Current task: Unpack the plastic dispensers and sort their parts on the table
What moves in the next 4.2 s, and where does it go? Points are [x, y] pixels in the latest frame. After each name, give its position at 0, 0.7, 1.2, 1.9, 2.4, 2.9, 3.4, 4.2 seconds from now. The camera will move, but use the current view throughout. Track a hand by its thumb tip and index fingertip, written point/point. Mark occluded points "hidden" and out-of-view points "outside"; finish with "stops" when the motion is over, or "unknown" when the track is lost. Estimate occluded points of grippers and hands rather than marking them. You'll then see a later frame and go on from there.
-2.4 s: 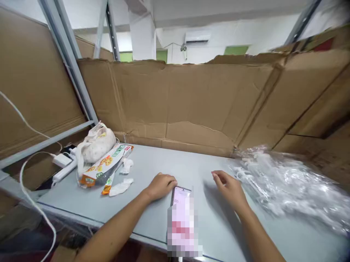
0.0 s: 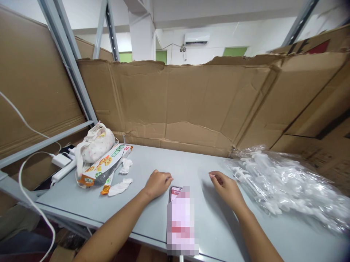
clear plastic bag: hidden hidden hidden hidden hidden [252, 149] [183, 161] [186, 160]
clear dispenser barrel: hidden hidden hidden hidden hidden [249, 151] [183, 166] [186, 163]
white plunger with cap: hidden hidden hidden hidden hidden [228, 144] [168, 162] [171, 158]
left hand: [172, 178]/[172, 183] [173, 181]/[173, 184] [174, 183]/[175, 183] [172, 180]/[173, 181] [171, 179]/[172, 181] [171, 173]/[172, 173] [166, 164]/[166, 160] [167, 169]/[162, 155]

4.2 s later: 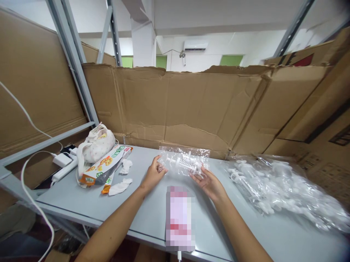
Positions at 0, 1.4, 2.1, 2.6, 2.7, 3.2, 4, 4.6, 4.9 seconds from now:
clear plastic bag: [184, 161] [197, 156] [188, 162] [188, 163] [187, 164] [181, 167] [197, 155] [202, 162] [218, 163]
clear dispenser barrel: [185, 164] [196, 161] [189, 167] [188, 172] [187, 172] [183, 176] [169, 153] [170, 164] [163, 163]
white plunger with cap: [171, 159] [182, 157] [174, 165] [171, 173] [170, 172] [169, 178] [157, 159] [158, 166] [150, 166]
bunch of small white nozzles: [186, 156] [203, 156] [191, 158] hidden hidden hidden hidden [184, 172] [184, 172]
white pointed nozzle tip: hidden hidden hidden hidden hidden hidden [183, 147] [183, 159] [176, 160]
left hand: [166, 169]/[161, 156] [153, 158]/[152, 159] [162, 163]/[164, 164] [168, 171]/[171, 165] [169, 175]/[172, 166] [173, 184]/[177, 171] [160, 161]/[160, 152] [163, 167]/[163, 161] [154, 166]/[156, 159]
right hand: [201, 168]/[202, 167] [213, 165]/[214, 163] [206, 166]/[205, 163] [205, 168]/[202, 164] [205, 168]/[201, 163] [200, 171]/[195, 166] [216, 164]/[214, 161] [218, 167]/[217, 164] [221, 167]/[222, 166]

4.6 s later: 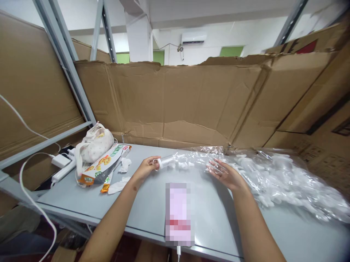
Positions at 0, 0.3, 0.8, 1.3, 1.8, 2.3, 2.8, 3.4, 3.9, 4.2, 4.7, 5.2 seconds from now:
clear plastic bag: [201, 158] [217, 158] [223, 156] [209, 151] [206, 147] [207, 144] [218, 143] [185, 176] [175, 209] [177, 206] [181, 181] [180, 154]
clear dispenser barrel: [167, 161] [160, 161] [152, 162] [158, 165] stops
white plunger with cap: [155, 164] [148, 164] [149, 170] [150, 176] stops
bunch of small white nozzles: [181, 167] [181, 167] [181, 167] [181, 167] [179, 168] [178, 170] [179, 175] stops
white pointed nozzle tip: [179, 156] [172, 157] [157, 155] [164, 157] stops
left hand: [161, 165]/[162, 158] [152, 164]/[154, 157] [149, 172]/[153, 161] [174, 173]/[177, 165] [174, 175]/[177, 166] [175, 176]/[179, 165] [176, 174]/[179, 165] [167, 162]/[175, 160] [172, 162]/[173, 170] [172, 162]/[175, 167] [168, 161]/[169, 164] [167, 160]/[168, 163]
right hand: [217, 162]/[216, 160] [220, 162]/[221, 161] [223, 164]/[227, 161] [227, 159]/[228, 152] [207, 162]/[205, 153] [208, 162]/[203, 151] [224, 158]/[221, 149] [194, 175]/[186, 170] [190, 166]/[188, 172] [193, 165]/[189, 165] [190, 171]/[186, 170] [190, 170]/[185, 168]

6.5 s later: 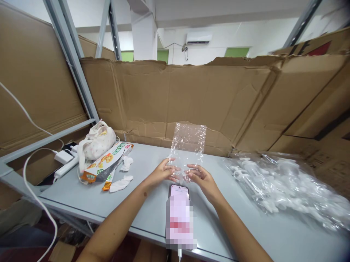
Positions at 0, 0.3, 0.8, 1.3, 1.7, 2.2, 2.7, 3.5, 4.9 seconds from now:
clear plastic bag: [188, 149] [185, 149] [195, 146] [175, 142] [152, 149] [147, 159] stops
clear dispenser barrel: [162, 165] [162, 165] [162, 165] [162, 165] [162, 165] [164, 166] [180, 167] [195, 171] [194, 171]
white plunger with cap: [155, 176] [155, 176] [155, 176] [155, 176] [155, 176] [156, 178] [166, 178] [218, 167] [212, 166]
white pointed nozzle tip: [169, 157] [169, 157] [169, 157] [169, 157] [169, 157] [171, 158] [190, 157] [177, 177] [177, 175]
left hand: [177, 169]/[176, 159] [176, 170]/[175, 158] [174, 167]/[173, 156] [164, 159]/[164, 153] [140, 161]/[139, 149] [170, 173]/[168, 159] [176, 170]/[178, 162] [186, 182]/[185, 166] [183, 178]/[180, 177]
right hand: [190, 172]/[188, 166] [190, 173]/[186, 167] [193, 170]/[187, 169] [196, 169]/[188, 170] [200, 167]/[195, 166] [195, 170]/[191, 169] [190, 173]/[193, 158] [192, 174]/[191, 167] [191, 174]/[189, 168]

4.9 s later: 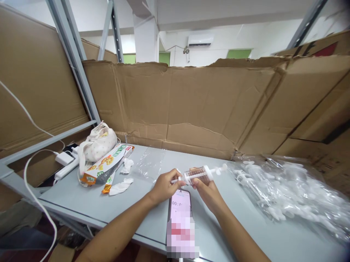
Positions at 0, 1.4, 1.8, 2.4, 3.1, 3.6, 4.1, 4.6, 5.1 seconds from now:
clear dispenser barrel: [196, 175] [196, 179] [194, 177] [205, 173] [201, 173] [187, 195] [186, 188] [201, 170] [218, 167]
white plunger with cap: [215, 172] [216, 175] [212, 172] [227, 174] [220, 171] [177, 172] [176, 169] [161, 151] [177, 152]
left hand: [185, 182]/[181, 181] [180, 176]/[181, 187] [183, 181]/[183, 184] [175, 179]/[175, 172] [173, 181]/[176, 176] [180, 181]/[188, 171] [182, 175]/[184, 173] [168, 155]/[168, 151] [180, 163]/[176, 156]
right hand: [193, 179]/[191, 172] [194, 185]/[191, 172] [194, 182]/[191, 170] [205, 175]/[204, 164] [200, 173]/[199, 167] [192, 182]/[182, 190] [185, 183]/[180, 179] [197, 174]/[202, 166] [212, 168]/[220, 158]

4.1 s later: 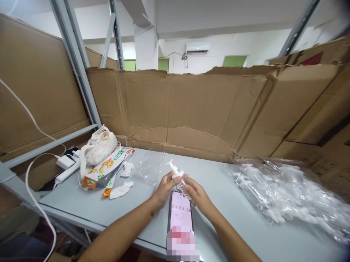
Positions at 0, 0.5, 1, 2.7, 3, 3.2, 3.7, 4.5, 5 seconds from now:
clear dispenser barrel: [186, 189] [200, 173] [216, 170] [188, 151] stops
white plunger with cap: [176, 171] [161, 155] [176, 155] [177, 148] stops
bagged wide plastic dispenser: hidden hidden hidden hidden hidden hidden [261, 178] [191, 182] [181, 176]
left hand: [182, 178]/[184, 175] [168, 158]/[168, 154] [180, 166]/[176, 159] [169, 161]/[167, 156] [167, 164]/[163, 159] [169, 163]/[165, 158] [169, 163]/[167, 158] [183, 173]/[185, 170] [173, 164]/[172, 159]
right hand: [185, 186]/[180, 182] [196, 176]/[201, 169] [211, 171]/[218, 161] [185, 156]/[187, 152] unknown

